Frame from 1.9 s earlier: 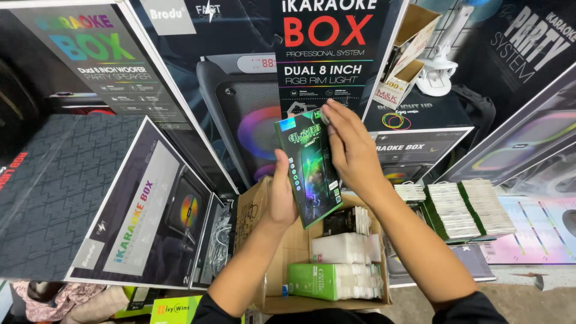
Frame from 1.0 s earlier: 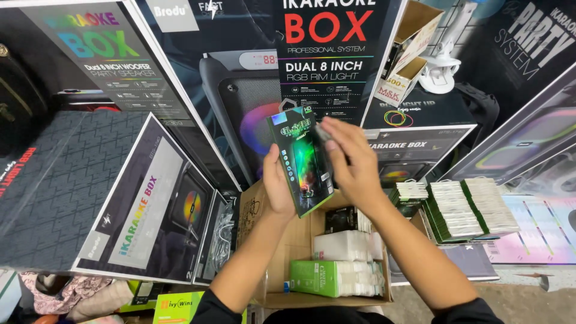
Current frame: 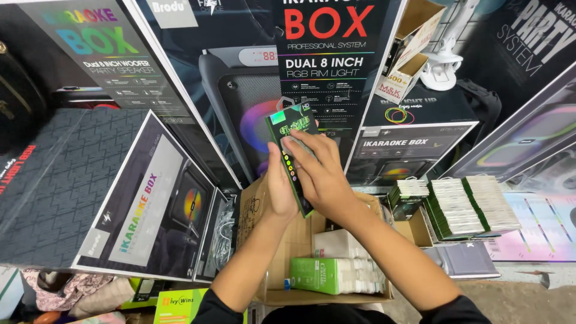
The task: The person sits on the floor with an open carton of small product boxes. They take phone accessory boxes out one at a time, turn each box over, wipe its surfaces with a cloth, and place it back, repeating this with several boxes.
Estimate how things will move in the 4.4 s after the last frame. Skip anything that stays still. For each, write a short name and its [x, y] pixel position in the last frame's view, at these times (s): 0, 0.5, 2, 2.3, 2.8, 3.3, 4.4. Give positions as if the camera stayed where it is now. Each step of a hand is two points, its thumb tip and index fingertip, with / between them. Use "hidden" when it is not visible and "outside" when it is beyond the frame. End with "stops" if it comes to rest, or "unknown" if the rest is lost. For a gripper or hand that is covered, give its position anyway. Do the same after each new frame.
black and green screen protector box: [298, 157] [300, 159] [299, 144] [298, 144] stops
small grey wiping cloth: [287, 144] [310, 133] [286, 147] [282, 149] [302, 136] [326, 126] [284, 161]
left hand: [269, 145]/[308, 132] [275, 145]/[308, 134] [272, 133]/[312, 122] [272, 137]/[310, 125] [270, 137]/[300, 124] [275, 136]/[308, 130] [270, 144]/[300, 124]
right hand: [297, 164]/[286, 142] [320, 150]/[309, 129] [291, 170]/[284, 145] [294, 170]/[282, 148] [312, 155]/[299, 134] [334, 137]/[327, 119] [291, 182]/[282, 160]

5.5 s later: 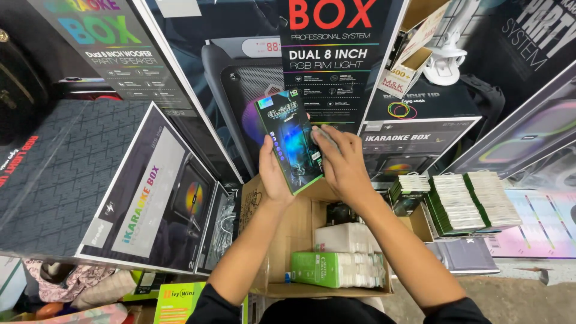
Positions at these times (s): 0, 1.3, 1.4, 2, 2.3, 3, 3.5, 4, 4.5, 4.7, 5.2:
black and green screen protector box: [292, 141] [284, 132] [284, 131] [280, 133] [274, 130] [276, 129] [273, 131] [271, 133] [274, 137] [276, 140] [278, 150]
small grey wiping cloth: [317, 136] [285, 163] [286, 161] [310, 139] [328, 135] [286, 174] [300, 163] [315, 143] [330, 147] [316, 159] [289, 182]
left hand: [266, 134]/[297, 116] [263, 135]/[292, 112] [263, 135]/[291, 112] [262, 132]/[289, 113] [255, 131]/[280, 108] [259, 129]/[286, 107] [254, 133]/[280, 110] [253, 134]/[275, 111] [249, 132]/[279, 113] [254, 134]/[278, 116] [263, 143]/[285, 129]
right hand: [328, 156]/[316, 133] [297, 182]/[283, 163] [297, 178]/[285, 160] [321, 157]/[309, 137] [335, 150]/[328, 131] [298, 192]/[284, 173] [310, 180]/[295, 161] [324, 163]/[313, 142] [331, 162]/[329, 143] [320, 174]/[315, 158] [303, 193]/[287, 182]

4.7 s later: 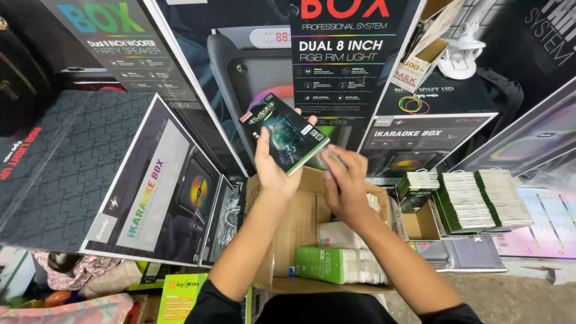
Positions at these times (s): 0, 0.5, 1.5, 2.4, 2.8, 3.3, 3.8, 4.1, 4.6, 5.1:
black and green screen protector box: [284, 134] [286, 145] [286, 151] [316, 142] [303, 152] [307, 157] [310, 168] [306, 166] [307, 164] [297, 158]
small grey wiping cloth: [326, 155] [298, 178] [336, 150] [344, 194] [325, 188] [338, 152] [296, 130] [301, 127] [321, 118] [325, 123]
left hand: [262, 128]/[287, 110] [271, 137]/[294, 123] [275, 150]/[293, 131] [314, 151]/[292, 121] [303, 149]/[303, 129] [290, 154]/[320, 153] [297, 162]/[322, 152] [294, 163]/[320, 152] [287, 162]/[322, 165] [275, 157]/[312, 150]
right hand: [329, 171]/[325, 154] [311, 189]/[296, 178] [344, 156]/[336, 144] [327, 187]/[332, 175] [312, 212]/[320, 182] [337, 151]/[331, 135] [302, 143]/[293, 123] [307, 138]/[299, 117] [324, 127]/[319, 109] [330, 132]/[325, 118]

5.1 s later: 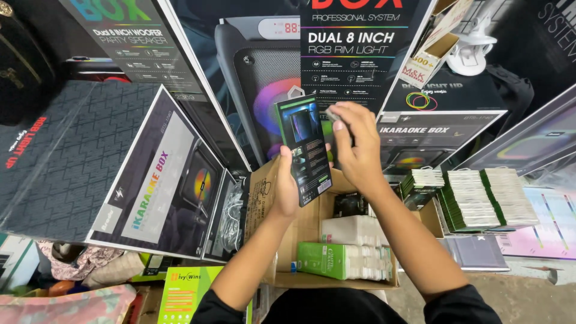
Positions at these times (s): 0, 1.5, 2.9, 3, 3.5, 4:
black and green screen protector box: [304, 149] [305, 150] [296, 148] [296, 148] [292, 144] [296, 142]
small grey wiping cloth: [334, 114] [322, 119] [299, 142] [303, 139] [327, 125] [301, 149]
left hand: [282, 148]/[319, 142] [283, 147]/[312, 138] [275, 149]/[303, 138] [274, 150]/[302, 138] [267, 145]/[306, 134] [274, 143]/[308, 137]
right hand: [338, 123]/[334, 109] [326, 131]/[318, 114] [306, 152]/[298, 136] [311, 150]/[304, 134] [332, 136]/[328, 120] [308, 161]/[301, 146]

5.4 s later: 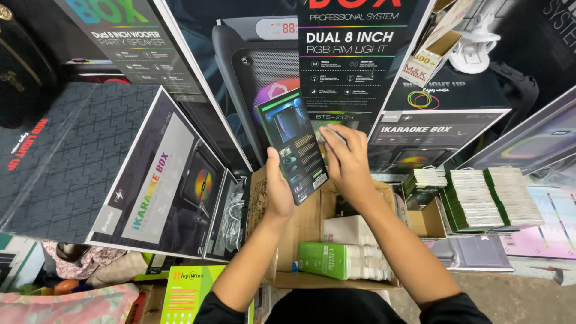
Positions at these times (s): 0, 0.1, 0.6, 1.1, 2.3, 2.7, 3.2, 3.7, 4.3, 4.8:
black and green screen protector box: [292, 146] [290, 145] [285, 142] [281, 140] [274, 136] [276, 139] [272, 141] [277, 143] [287, 154] [307, 158]
small grey wiping cloth: [325, 134] [331, 133] [311, 154] [282, 172] [306, 158] [284, 181] [297, 167] [316, 154] [344, 143] [313, 117]
left hand: [269, 149]/[302, 137] [268, 148]/[305, 136] [262, 146]/[298, 130] [252, 146]/[295, 129] [249, 142]/[286, 121] [251, 144]/[287, 124] [248, 147]/[285, 126] [252, 148]/[286, 127] [277, 149]/[278, 126] [311, 159]/[300, 131]
right hand: [327, 145]/[322, 129] [333, 144]/[329, 129] [317, 164]/[310, 150] [290, 185]/[280, 170] [312, 167]/[304, 153] [291, 194]/[280, 180] [302, 177]/[294, 164] [321, 164]/[315, 151] [345, 149]/[343, 137] [323, 126]/[315, 112]

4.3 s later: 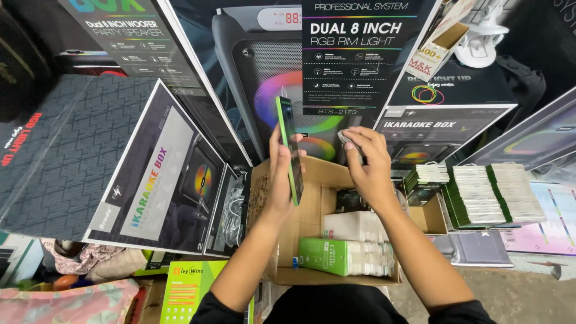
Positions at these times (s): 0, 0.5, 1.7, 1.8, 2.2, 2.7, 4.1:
black and green screen protector box: [289, 150] [310, 154] [297, 148] [295, 146] [286, 144] [297, 148] [317, 160]
small grey wiping cloth: [347, 140] [316, 112] [302, 180] [299, 189] [319, 194] [336, 199] [331, 118]
left hand: [279, 145]/[279, 121] [313, 155]/[302, 127] [285, 138]/[292, 119] [282, 136]/[289, 118] [271, 139]/[284, 124] [271, 143]/[308, 135] [309, 146]/[312, 127]
right hand: [348, 145]/[346, 133] [326, 122]/[319, 107] [310, 194]/[296, 183] [311, 205]/[296, 194] [323, 193]/[312, 186] [329, 178]/[319, 168] [331, 124]/[325, 111]

